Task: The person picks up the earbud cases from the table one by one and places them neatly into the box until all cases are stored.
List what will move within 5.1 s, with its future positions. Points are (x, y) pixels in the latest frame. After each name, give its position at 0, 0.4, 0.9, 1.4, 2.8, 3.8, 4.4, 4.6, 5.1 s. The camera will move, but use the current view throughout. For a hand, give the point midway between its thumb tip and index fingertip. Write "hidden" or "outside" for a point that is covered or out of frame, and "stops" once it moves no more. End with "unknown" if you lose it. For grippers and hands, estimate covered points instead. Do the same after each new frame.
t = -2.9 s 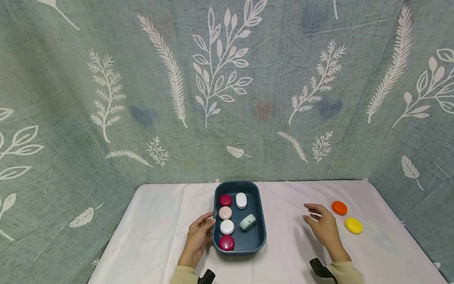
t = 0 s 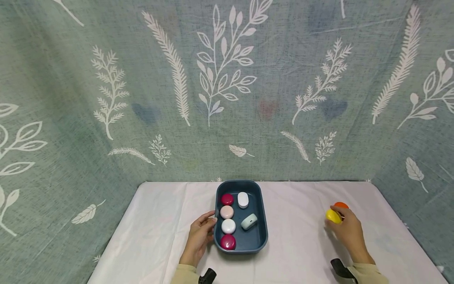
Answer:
yellow round earbud case: (333, 216) (314, 213) (293, 210) (276, 207) (250, 205) (246, 201) (245, 204) (243, 214) (243, 214)
right hand: (321, 215) (303, 213) (281, 209) (264, 208) (237, 206) (233, 202) (233, 206) (234, 207) (249, 200)

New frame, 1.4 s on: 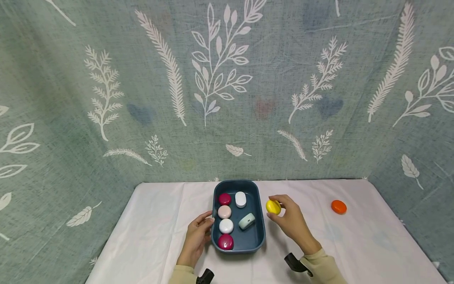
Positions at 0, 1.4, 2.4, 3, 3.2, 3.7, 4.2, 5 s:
yellow round earbud case: (273, 207) (247, 204) (244, 200) (242, 204) (241, 213) stops
right hand: (261, 207) (235, 205) (230, 202) (230, 206) (231, 207) (246, 200) (276, 200) (309, 206)

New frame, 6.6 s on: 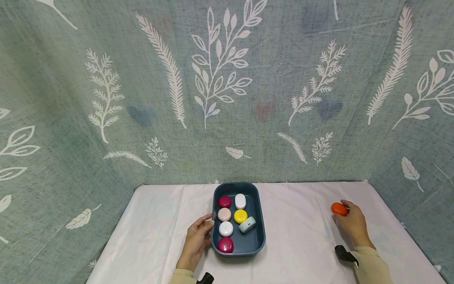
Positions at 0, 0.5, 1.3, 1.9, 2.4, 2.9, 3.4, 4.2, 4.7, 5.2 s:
orange round earbud case: hidden hidden (311, 214) (291, 218) (275, 222) (266, 221) (255, 220) (245, 225) (246, 245) (246, 245)

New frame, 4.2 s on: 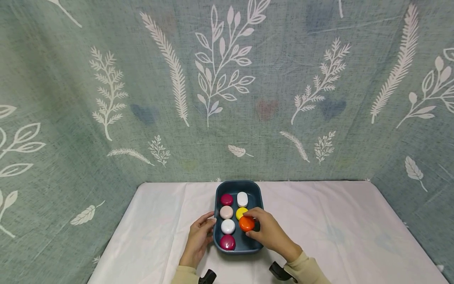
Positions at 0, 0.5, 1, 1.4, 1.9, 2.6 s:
orange round earbud case: (247, 223) (248, 243) stops
right hand: (237, 226) (238, 226) (250, 216) (264, 211) (278, 210) (295, 214)

